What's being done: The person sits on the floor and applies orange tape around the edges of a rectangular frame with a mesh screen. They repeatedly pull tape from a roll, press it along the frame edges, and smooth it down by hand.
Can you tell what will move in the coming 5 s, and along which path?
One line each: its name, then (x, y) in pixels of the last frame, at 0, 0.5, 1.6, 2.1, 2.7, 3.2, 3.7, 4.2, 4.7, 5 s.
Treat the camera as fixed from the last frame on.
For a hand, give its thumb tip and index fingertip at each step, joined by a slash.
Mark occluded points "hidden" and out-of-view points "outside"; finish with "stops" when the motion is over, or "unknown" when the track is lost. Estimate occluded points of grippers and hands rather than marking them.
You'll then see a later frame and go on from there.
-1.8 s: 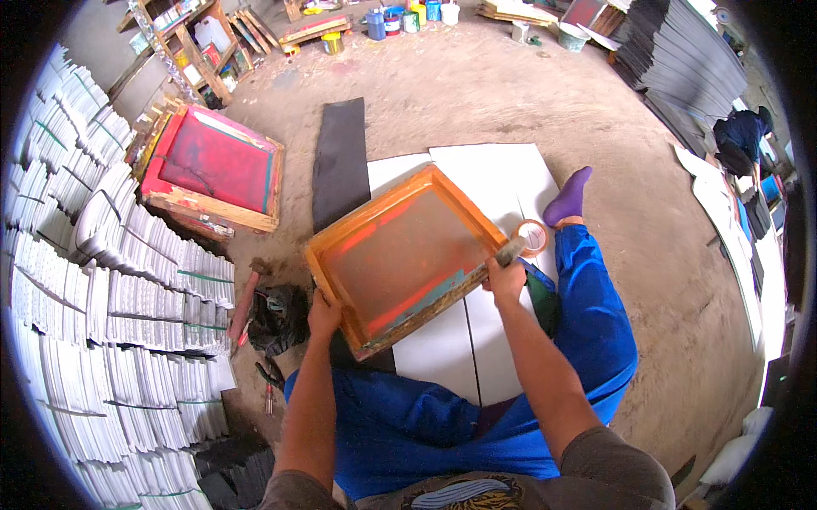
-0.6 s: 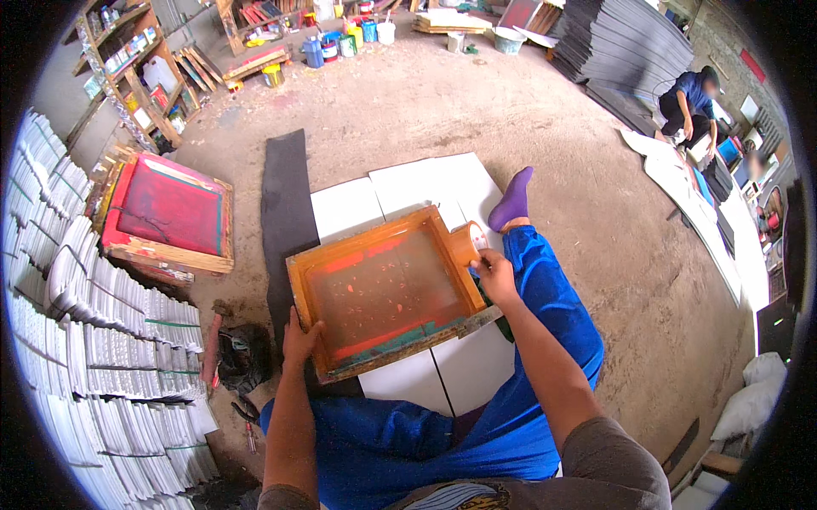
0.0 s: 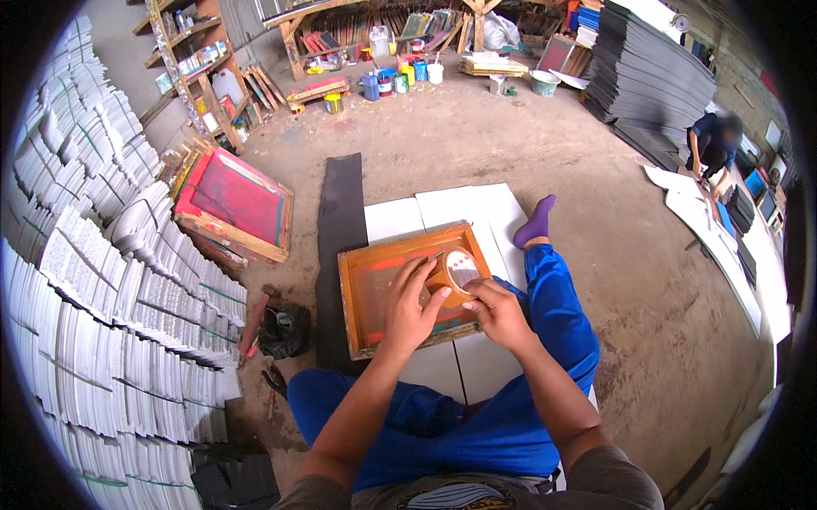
roll of orange tape: (454, 275) (453, 281) (467, 352) (465, 355) (466, 351) (498, 352) (492, 351) (502, 324) (525, 315) (522, 319)
left hand: (450, 289)/(432, 260) (439, 291)/(427, 284) (429, 348)/(422, 349) (432, 362)/(426, 361) (424, 358)/(422, 362) (409, 360)/(408, 366) (406, 346)/(404, 352) (373, 337)/(371, 342) (350, 335)/(349, 341) (353, 338)/(350, 343)
right hand: (469, 304)/(470, 291) (465, 308)/(467, 296) (466, 367)/(465, 337) (469, 365)/(459, 344) (471, 362)/(459, 342) (507, 349)/(502, 330) (495, 352)/(496, 332) (500, 335)/(499, 316) (519, 333)/(521, 305) (516, 333)/(520, 309)

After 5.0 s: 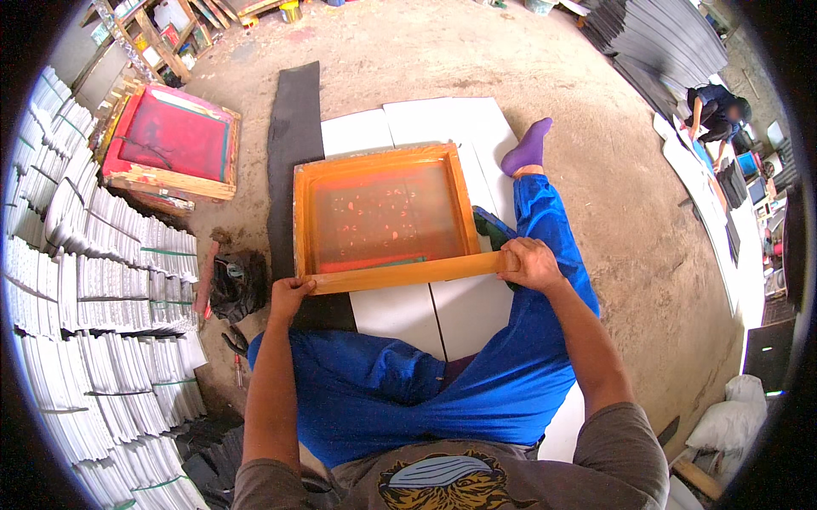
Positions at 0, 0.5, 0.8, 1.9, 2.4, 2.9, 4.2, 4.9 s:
blue utility knife: (494, 222) (494, 222) (494, 222) (494, 222) (494, 222) (494, 222) (487, 218) (486, 264)
right hand: (499, 277)/(505, 249) (502, 281)/(502, 258) (499, 280)/(498, 260) (494, 272)/(492, 258) (450, 295)/(465, 252) (446, 295)/(470, 254) (498, 226)/(498, 223) (489, 275)/(489, 258)

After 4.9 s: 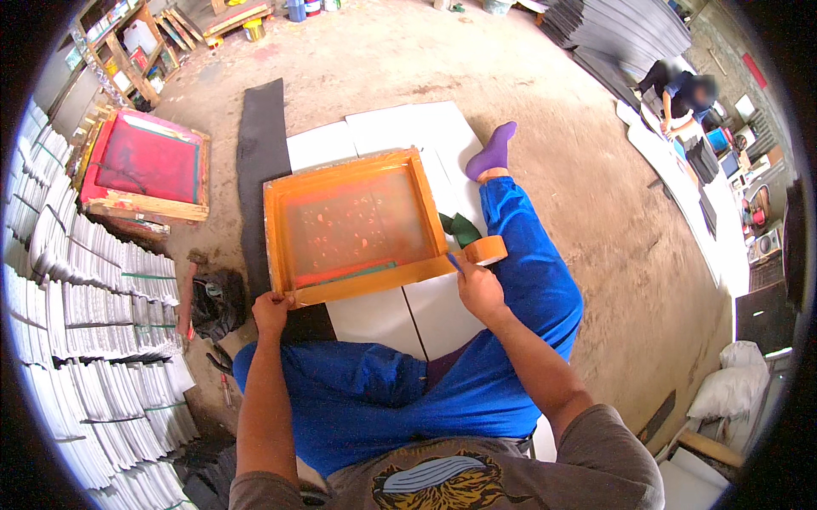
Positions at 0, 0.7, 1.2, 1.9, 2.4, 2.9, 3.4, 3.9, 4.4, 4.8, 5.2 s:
roll of orange tape: (485, 250) (485, 250) (485, 250) (488, 254) (463, 179) (446, 145) stops
blue utility knife: (456, 263) (450, 266) (466, 276) (483, 241) (471, 177) (445, 152) (451, 193) stops
strip of orange tape: hidden hidden hidden (364, 283) (364, 289) (368, 300) (364, 293) (361, 283) (358, 281) (358, 287) (358, 275)
left hand: (290, 299)/(281, 301) (288, 300)/(279, 301) (288, 298)/(280, 298) (286, 299)/(277, 300) (284, 305)/(274, 307) (285, 311)/(279, 314) (280, 303)/(276, 306) (279, 293)/(275, 295) (277, 291)/(273, 292) (278, 302)/(271, 303) (264, 292)/(258, 294)
right hand: (460, 273)/(459, 257) (457, 280)/(453, 262) (474, 290)/(476, 269) (484, 252)/(496, 241) (464, 190)/(474, 175) (442, 164)/(453, 157) (436, 223)/(443, 209) (436, 261)/(440, 254) (435, 260)/(437, 255) (440, 261)/(440, 257) (448, 255)/(450, 252)

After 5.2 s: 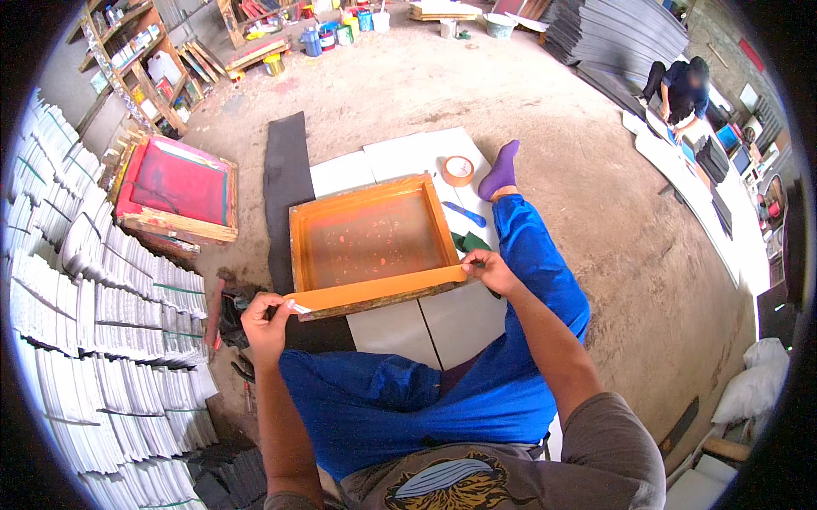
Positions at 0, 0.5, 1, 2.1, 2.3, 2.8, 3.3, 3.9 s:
strip of orange tape: (378, 288) (379, 280) (377, 279) (382, 274) (379, 276) (377, 281) (376, 280) (372, 243)
left hand: (291, 301)/(285, 302) (286, 295)/(279, 295) (283, 294)/(281, 295) (291, 288)/(290, 289) (296, 291)/(292, 291) (300, 295)/(294, 293) (299, 301)/(297, 296) (361, 264)/(356, 239)
right hand: (463, 271)/(465, 268) (475, 265)/(478, 249) (471, 261)/(483, 251) (472, 262)/(475, 257) (473, 263)/(471, 258) (459, 264)/(460, 259) (464, 265)/(460, 261) (427, 239)/(411, 236)

